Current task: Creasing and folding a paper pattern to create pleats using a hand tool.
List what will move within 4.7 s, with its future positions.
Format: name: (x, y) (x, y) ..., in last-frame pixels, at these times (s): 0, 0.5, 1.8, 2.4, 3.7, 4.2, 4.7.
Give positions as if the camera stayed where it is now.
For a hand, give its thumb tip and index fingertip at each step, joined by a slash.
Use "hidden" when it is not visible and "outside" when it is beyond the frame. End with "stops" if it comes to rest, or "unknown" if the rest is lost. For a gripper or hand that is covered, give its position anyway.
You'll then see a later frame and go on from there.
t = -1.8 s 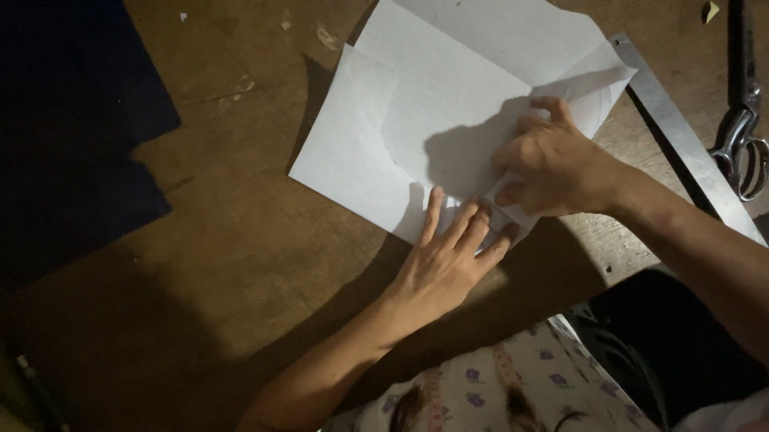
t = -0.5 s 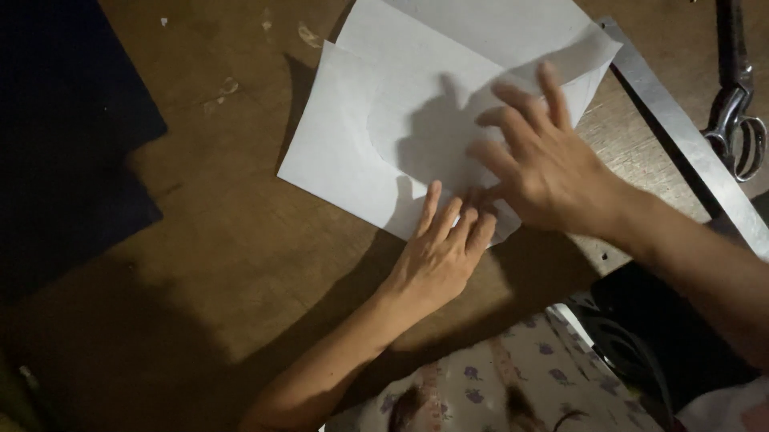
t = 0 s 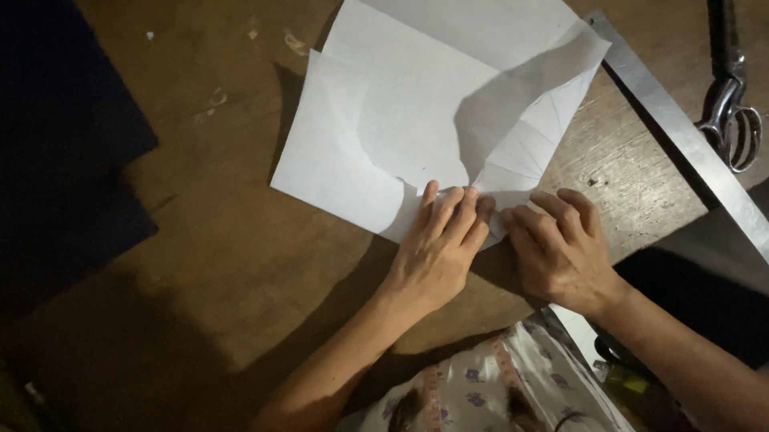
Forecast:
white paper pattern: (427, 114) (435, 112) (428, 118) (430, 111) (429, 95) (440, 108) (438, 109)
steel ruler: (690, 144) (690, 144) (702, 159) (668, 284) (691, 156) stops
left hand: (475, 232)/(490, 202) (490, 228)/(490, 201) (484, 235)/(487, 206) (465, 256)/(485, 180) (494, 233)/(475, 193) (494, 200)/(469, 184) (484, 194)/(460, 196)
right hand: (515, 232)/(504, 218) (527, 241)/(510, 224) (678, 88)/(711, 59) (540, 225)/(492, 189) (563, 205)/(559, 178) (512, 239)/(507, 230) (520, 247)/(511, 225)

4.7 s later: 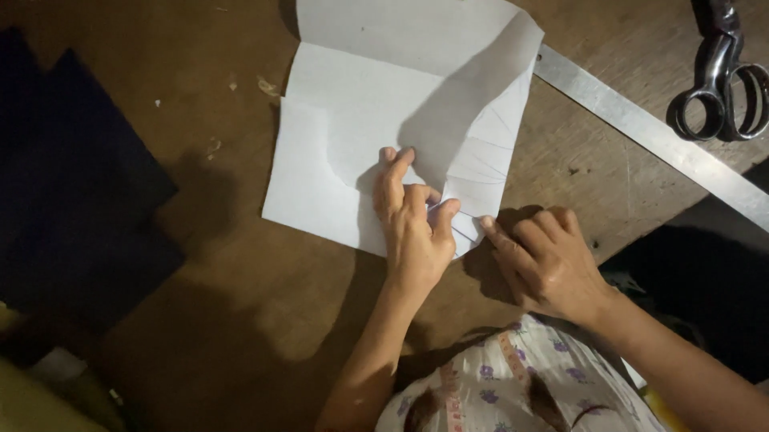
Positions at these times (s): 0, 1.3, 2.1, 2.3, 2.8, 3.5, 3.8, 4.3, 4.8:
white paper pattern: (402, 126) (400, 126) (401, 131) (401, 132) (400, 123) (361, 128) (398, 130) (401, 127) (396, 135)
steel ruler: (661, 140) (661, 140) (661, 140) (661, 140) (661, 140) (661, 140) (661, 140) (661, 140) (670, 201)
left hand: (461, 201)/(436, 206) (456, 197)/(437, 204) (460, 198)/(439, 205) (461, 199)/(440, 205) (453, 195)/(432, 193) (408, 186)/(406, 161) (459, 195)/(439, 202) stops
right hand: (501, 250)/(491, 230) (496, 231)/(494, 228) (499, 266)/(485, 252) (488, 265)/(482, 260) (516, 199)/(499, 196) (485, 220)/(452, 184) (538, 248)/(522, 224) (603, 163)/(615, 126) (615, 94)/(620, 90)

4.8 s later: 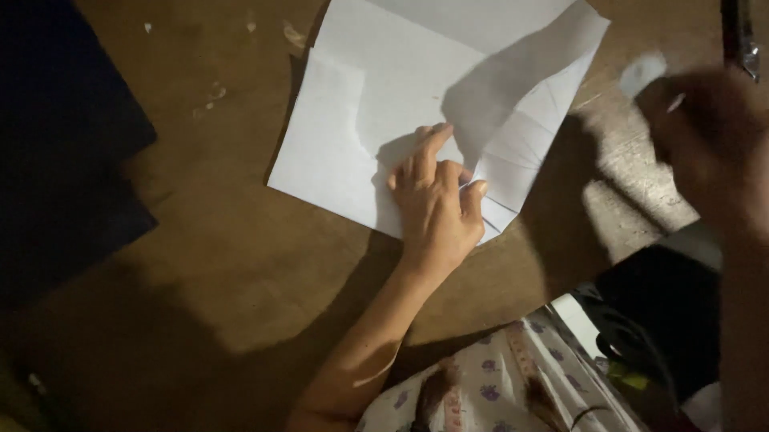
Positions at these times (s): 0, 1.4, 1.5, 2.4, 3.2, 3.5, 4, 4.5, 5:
white paper pattern: (427, 114) (443, 83) (444, 82) (443, 84) (439, 87) (436, 85) (431, 92) (487, 102) (470, 99)
steel ruler: (703, 210) (630, 318) (631, 316) (640, 305) (644, 286) (653, 292) (677, 285) (745, 216) (723, 139)
left hand: (479, 186)/(464, 187) (482, 177)/(496, 182) (485, 177)/(493, 181) (471, 188)/(515, 168) (471, 190)/(509, 172) (472, 187)/(507, 172) (465, 190)/(505, 172) (440, 187)/(465, 209) (426, 219)/(460, 226)
right hand: (649, 105)/(658, 101) (502, 264)/(503, 214) (505, 263)/(502, 214) (502, 242)/(508, 188) (523, 219)/(532, 173) (526, 227)/(534, 182) (535, 207)/(529, 170) (646, 93)/(671, 41) (648, 162)/(648, 158)

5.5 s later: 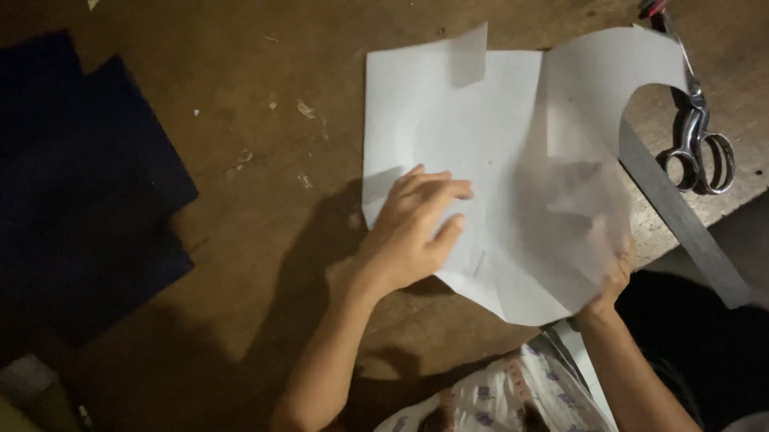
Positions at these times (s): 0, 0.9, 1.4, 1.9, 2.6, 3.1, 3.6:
white paper pattern: (499, 174) (446, 167) (463, 165) (461, 157) stops
left hand: (459, 222)/(471, 194) (443, 240)/(450, 193) (438, 228)/(453, 211) (431, 203)/(443, 213) (442, 204)/(436, 197) (440, 208)/(435, 198) (445, 227)/(435, 220)
right hand: (557, 228)/(568, 183) (475, 239)/(478, 204) (481, 255)/(476, 222) (478, 268)/(472, 225) (471, 272)/(463, 228) (476, 268)/(464, 227) (481, 274)/(461, 224)

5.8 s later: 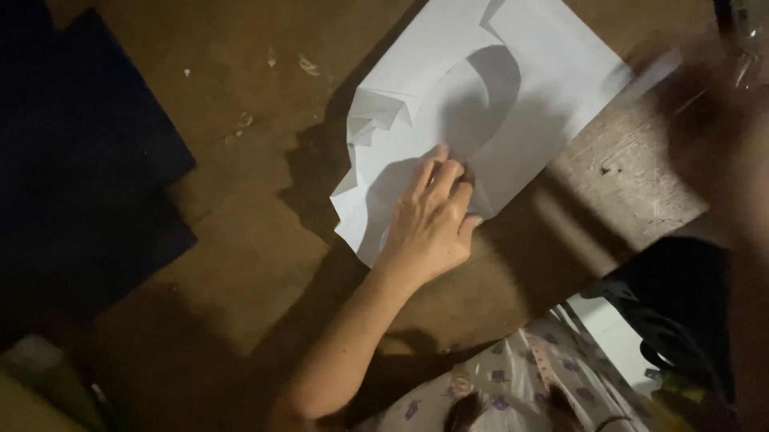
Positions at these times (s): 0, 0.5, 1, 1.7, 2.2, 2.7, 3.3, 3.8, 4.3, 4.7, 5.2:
white paper pattern: (469, 120) (472, 116) (470, 118) (467, 113) (472, 112) (468, 112) (464, 107) (478, 103) stops
steel ruler: (685, 120) (639, 258) (638, 294) (615, 273) (618, 273) (638, 286) (696, 114) stops
left hand: (474, 217)/(468, 179) (453, 218)/(470, 168) (453, 212)/(467, 165) (447, 222)/(482, 136) (437, 214)/(477, 141) (462, 206)/(465, 166) (443, 193)/(467, 159) (454, 200)/(456, 157) (461, 177)/(465, 159) (453, 175)/(456, 167) (455, 166)/(449, 170)
right hand: (668, 122)/(666, 68) (507, 202)/(483, 165) (539, 234)/(493, 192) (504, 207)/(472, 162) (500, 202)/(465, 160) (518, 224)/(508, 195) (599, 119)/(592, 69) (507, 210)/(493, 196) (511, 222)/(493, 209) (506, 230)/(490, 191) (510, 225)/(481, 197)

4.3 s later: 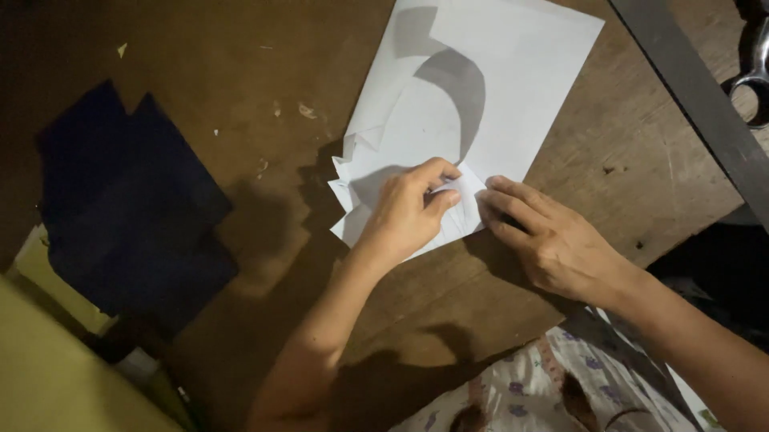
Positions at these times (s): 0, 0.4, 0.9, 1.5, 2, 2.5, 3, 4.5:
white paper pattern: (463, 126) (465, 122) (465, 121) (462, 122) (467, 122) (465, 121) (467, 124) (448, 133)
left hand: (457, 194)/(459, 176) (451, 192)/(452, 184) (452, 182)/(447, 186) (454, 183)/(444, 183) (454, 186)/(445, 183) (452, 183)/(443, 182) (451, 189)/(462, 189) (426, 191)/(438, 200)
right hand: (504, 236)/(488, 224) (506, 243)/(482, 207) (510, 238)/(474, 213) (506, 245)/(474, 211) (504, 258)/(477, 214) (503, 253)/(470, 211) (500, 238)/(473, 212) unknown

